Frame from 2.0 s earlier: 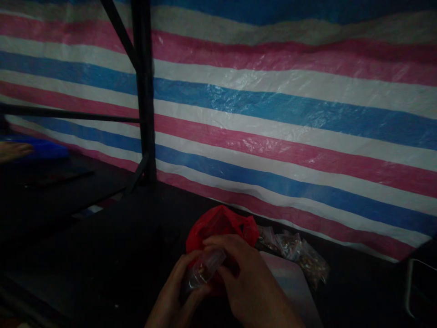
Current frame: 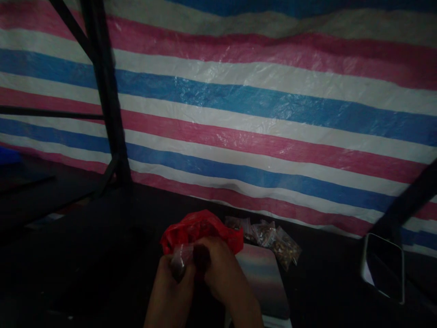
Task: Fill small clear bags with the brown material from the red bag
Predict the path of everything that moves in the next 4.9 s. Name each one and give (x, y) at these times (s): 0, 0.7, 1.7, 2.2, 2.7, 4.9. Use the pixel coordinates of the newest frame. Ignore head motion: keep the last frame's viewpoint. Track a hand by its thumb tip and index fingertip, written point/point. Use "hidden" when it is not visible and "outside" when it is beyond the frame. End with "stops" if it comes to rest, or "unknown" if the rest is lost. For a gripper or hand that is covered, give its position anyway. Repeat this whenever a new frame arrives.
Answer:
small clear zip bag: (180, 261) (171, 257) (152, 261) hidden hidden (186, 284)
small clear plastic cup: hidden (203, 259) (200, 262) (202, 258) (185, 252) (198, 248)
left hand: (194, 255)/(186, 256) (187, 256)/(180, 246) (175, 250)/(165, 250) unknown

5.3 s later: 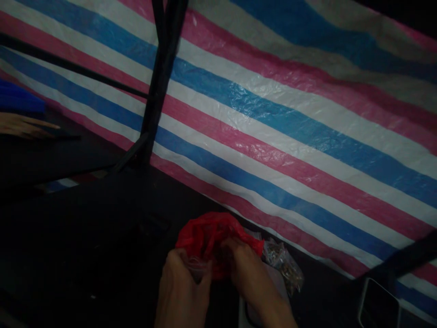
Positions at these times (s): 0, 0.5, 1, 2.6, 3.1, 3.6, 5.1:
red plastic bag: (214, 241) (214, 241) (214, 241) (209, 248) (207, 247) (210, 248) (210, 245)
small clear zip bag: (197, 271) (171, 259) (157, 256) (175, 262) (184, 283) (183, 273) (168, 260)
small clear plastic cup: (225, 252) (217, 250) (208, 255) hidden hidden (221, 256) (223, 245)
left hand: (199, 258)/(187, 255) (195, 252)/(178, 247) (180, 253)/(165, 252) (196, 255)/(190, 242) (196, 251)/(194, 245) (206, 251)/(195, 242) (188, 252)/(179, 240)
right hand: (236, 264)/(216, 252) (223, 259)/(207, 248) (213, 268)/(199, 249) (224, 279)/(208, 252) (216, 273)/(209, 249) (223, 268)/(220, 241) (222, 252)/(219, 233)

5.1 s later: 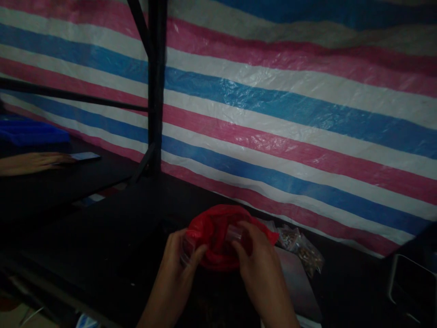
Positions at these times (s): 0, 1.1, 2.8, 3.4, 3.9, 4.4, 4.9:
red plastic bag: (224, 235) (227, 235) hidden (230, 248) (250, 241) stops
small clear zip bag: (187, 251) (191, 253) hidden (179, 278) (178, 248) (206, 259) (205, 255)
small clear plastic cup: (235, 234) (225, 246) (220, 247) (218, 249) (215, 250) (214, 250) hidden
left hand: (203, 242)/(195, 233) (198, 244)/(194, 242) unknown
right hand: (235, 240)/(230, 224) (233, 255)/(217, 239) (227, 266)/(214, 243) (218, 258)/(206, 234) (219, 254)/(212, 244) (226, 266)/(196, 252) (222, 244)/(215, 235)

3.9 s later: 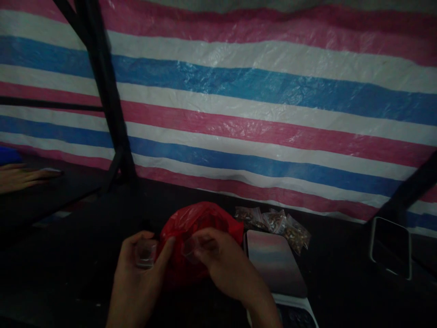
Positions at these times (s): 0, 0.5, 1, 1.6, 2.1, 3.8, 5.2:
small clear zip bag: (145, 255) (182, 261) (181, 256) (234, 247) (256, 247) (312, 289) (221, 262)
small clear plastic cup: (193, 249) (185, 250) hidden hidden (228, 230) hidden hidden
left hand: (177, 237)/(153, 234) (198, 255)/(192, 244) (193, 249)/(175, 243) (200, 260)/(197, 249) (208, 248)/(190, 231) (251, 196)/(253, 193) (216, 241)/(222, 240)
right hand: (196, 252)/(187, 243) (198, 265)/(159, 257) (197, 241)/(190, 233) (249, 226)/(242, 222) (245, 229)/(245, 214) (242, 209)/(230, 191) (231, 234)/(238, 245)

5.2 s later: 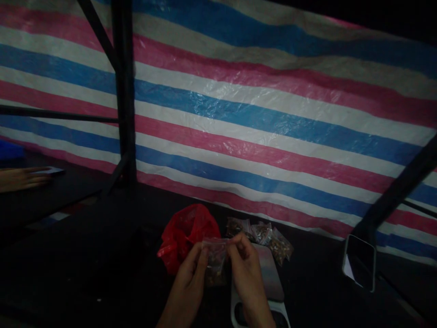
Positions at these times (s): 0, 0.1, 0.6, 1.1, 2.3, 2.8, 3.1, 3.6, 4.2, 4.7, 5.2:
red plastic bag: (188, 235) (188, 235) (188, 235) (188, 235) (188, 235) (188, 235) (188, 235) (197, 237) (219, 241) (220, 242) (222, 263)
small clear zip bag: (216, 261) (213, 260) (215, 260) (214, 258) (215, 260) (211, 260) (224, 254) (266, 234) stops
left hand: (211, 246)/(215, 247) (211, 246)/(216, 250) (215, 244)/(216, 251) (216, 243)/(214, 249) (217, 248)/(221, 251) (208, 249)/(216, 254) (209, 254)/(220, 249) (184, 250)/(171, 232) (210, 233)/(209, 229) (208, 237)/(201, 227) (175, 250)/(196, 228)
right hand: (224, 241)/(228, 251) (221, 242)/(226, 251) (219, 240)/(218, 248) (217, 241)/(213, 247) (216, 246)/(214, 250) (214, 247)/(211, 250) (234, 240)/(231, 244) (275, 227)/(276, 223) (244, 250)/(231, 244) (242, 257)/(230, 254) (242, 258)/(252, 232)

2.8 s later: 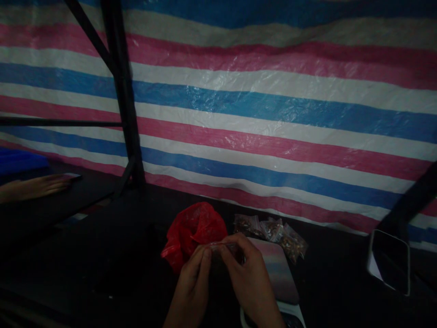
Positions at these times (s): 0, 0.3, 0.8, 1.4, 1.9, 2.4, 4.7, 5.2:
red plastic bag: (194, 233) (194, 233) (203, 235) (224, 238) (224, 240) (223, 263) (210, 250) (203, 239)
small clear zip bag: (217, 259) (230, 252) (276, 230) stops
left hand: (212, 248)/(222, 253) (214, 252)/(226, 248) (191, 248)/(178, 230) (215, 231)/(214, 226) (212, 235)/(206, 225) (179, 249)/(199, 226) (194, 271)/(208, 247) (205, 218)/(214, 221)
right hand: (218, 246)/(216, 249) (239, 238)/(237, 242) (284, 222)/(287, 219) (252, 248)/(239, 241) (250, 254)/(238, 251) (249, 257)/(259, 229) unknown

